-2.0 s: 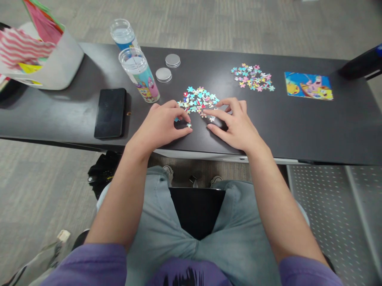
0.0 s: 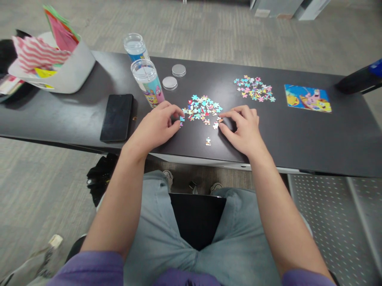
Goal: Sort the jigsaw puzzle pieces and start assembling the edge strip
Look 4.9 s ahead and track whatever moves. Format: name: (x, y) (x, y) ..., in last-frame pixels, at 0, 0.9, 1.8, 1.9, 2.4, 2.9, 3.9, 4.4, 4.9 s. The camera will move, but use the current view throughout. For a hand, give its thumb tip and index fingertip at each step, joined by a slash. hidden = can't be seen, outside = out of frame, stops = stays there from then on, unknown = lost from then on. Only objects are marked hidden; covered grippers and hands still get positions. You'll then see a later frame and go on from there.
white and brown edge puzzle piece: hidden (191, 113) (212, 118) (216, 121) (218, 132) (214, 142) stops
left hand: (178, 123)/(183, 120) (190, 118)/(190, 112) (221, 120)/(207, 113) (226, 122)/(210, 115) (215, 131)/(206, 125) (210, 145)/(205, 138) (197, 120)/(187, 119) (191, 122)/(187, 120) (188, 120)/(187, 120)
right hand: (221, 123)/(217, 118) (221, 123)/(215, 118) (217, 123)/(217, 118) (216, 124)/(216, 121) (212, 129)/(218, 130) (210, 138)/(217, 139) (215, 130)/(219, 130) (213, 134)/(221, 125) (211, 126)/(220, 119)

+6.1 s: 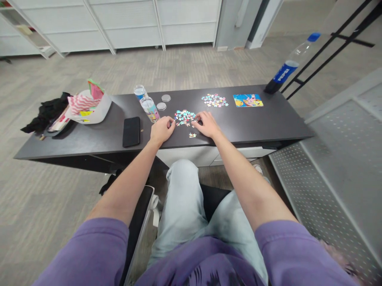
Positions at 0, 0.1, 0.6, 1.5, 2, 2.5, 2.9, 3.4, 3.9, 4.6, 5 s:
green and white edge puzzle piece: hidden hidden hidden hidden hidden hidden hidden (197, 114) (195, 110) (197, 136) (198, 136)
pile of mostly blue puzzle pieces: (185, 118) (185, 118) (185, 118) (193, 119) (195, 114) (194, 112) (189, 111) stops
left hand: (173, 122)/(174, 125) (173, 123)/(174, 125) (173, 125)/(173, 125) (198, 127)/(194, 108) (198, 118)/(196, 106) (195, 104)/(198, 103) (189, 95)/(193, 102) stops
right hand: (191, 123)/(194, 121) (192, 122)/(194, 121) (192, 123)/(193, 121) (198, 116)/(198, 113) (198, 111)/(201, 111) (198, 111)/(203, 111) (197, 110)/(202, 109) (197, 115)/(197, 114) (193, 112)/(197, 111) (196, 135)/(196, 135) (195, 135)/(197, 135)

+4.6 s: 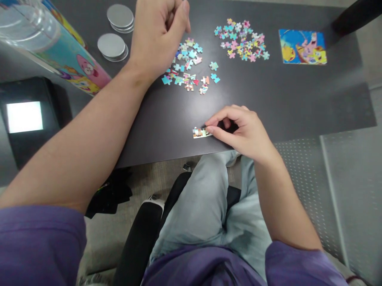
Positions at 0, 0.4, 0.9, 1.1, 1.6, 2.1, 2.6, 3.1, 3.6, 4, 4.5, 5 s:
pink and yellow edge puzzle piece: hidden hidden hidden hidden hidden hidden (186, 53) (211, 35) (215, 125) stops
left hand: outside/(187, 36) outside/(189, 35) (188, 2)/(186, 34) (187, 10)/(184, 35) (189, 6)/(177, 35) (179, 22)/(177, 34) (181, 12)/(177, 33) (188, 0)/(178, 30) (174, 19)/(177, 25) (176, 18)/(177, 25) (176, 22)/(177, 25) (179, 16)/(176, 29)
right hand: (204, 129)/(204, 128) (202, 129)/(205, 128) (205, 126)/(206, 128) (204, 126)/(207, 129) (200, 126)/(214, 127) (208, 47)/(214, 42) (188, 55)/(189, 52) (202, 37)/(213, 42) (209, 124)/(211, 125) (212, 122)/(211, 123) (208, 124)/(211, 124) (210, 125)/(220, 123)

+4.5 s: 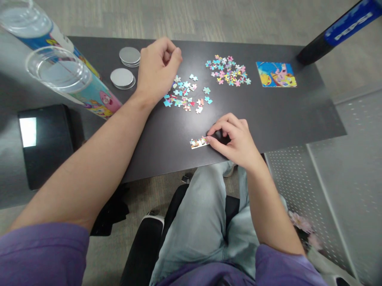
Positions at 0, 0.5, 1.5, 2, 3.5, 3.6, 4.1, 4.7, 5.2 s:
right hand: (204, 139)/(207, 138) (206, 140)/(215, 137) (195, 74)/(200, 75) (198, 77)/(201, 78) (196, 77)/(197, 79) (194, 76)/(196, 78) (196, 76)/(195, 79) (195, 77)/(196, 80) (192, 79)/(195, 83)

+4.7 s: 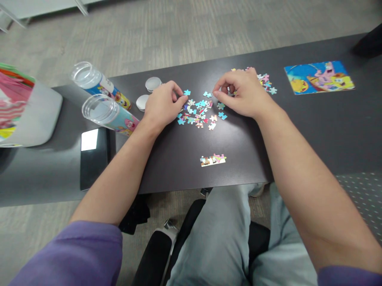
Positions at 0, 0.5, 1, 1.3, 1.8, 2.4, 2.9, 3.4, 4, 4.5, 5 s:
pale multicolored edge puzzle piece: hidden hidden (200, 120) (201, 117) (203, 98) (208, 98) (229, 136) (228, 156) (230, 156) (230, 158) (228, 159)
left hand: (185, 100)/(180, 98) (193, 119)/(196, 113) (196, 125)/(198, 118) (200, 125)/(199, 116) (205, 106)/(203, 100) (208, 106)/(206, 90) (194, 96)/(197, 86) (191, 96)/(195, 85) (196, 93)/(195, 84) (195, 91)/(197, 88) (195, 95)/(196, 88)
right hand: (209, 95)/(210, 96) (206, 97)/(209, 99) (206, 95)/(209, 96) (207, 96)/(214, 97) (206, 97)/(214, 98) (199, 102)/(210, 99) (225, 129)/(231, 130) (223, 152)/(226, 154) (226, 152)/(230, 156) (225, 153)/(232, 155) (225, 164)/(225, 157)

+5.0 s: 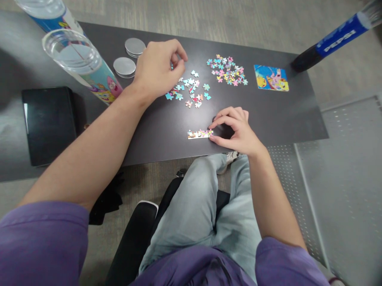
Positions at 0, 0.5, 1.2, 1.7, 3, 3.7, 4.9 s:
left hand: (183, 72)/(185, 64) (180, 64)/(187, 62) (173, 68)/(176, 71) (166, 69)/(169, 74) (172, 117)/(168, 92) (171, 117)/(165, 90) (173, 112)/(166, 82)
right hand: (207, 139)/(208, 132) (208, 134)/(207, 130) (214, 108)/(213, 98) (214, 107)/(210, 98) (211, 111)/(207, 93) (208, 107)/(211, 89) (208, 107)/(213, 91)

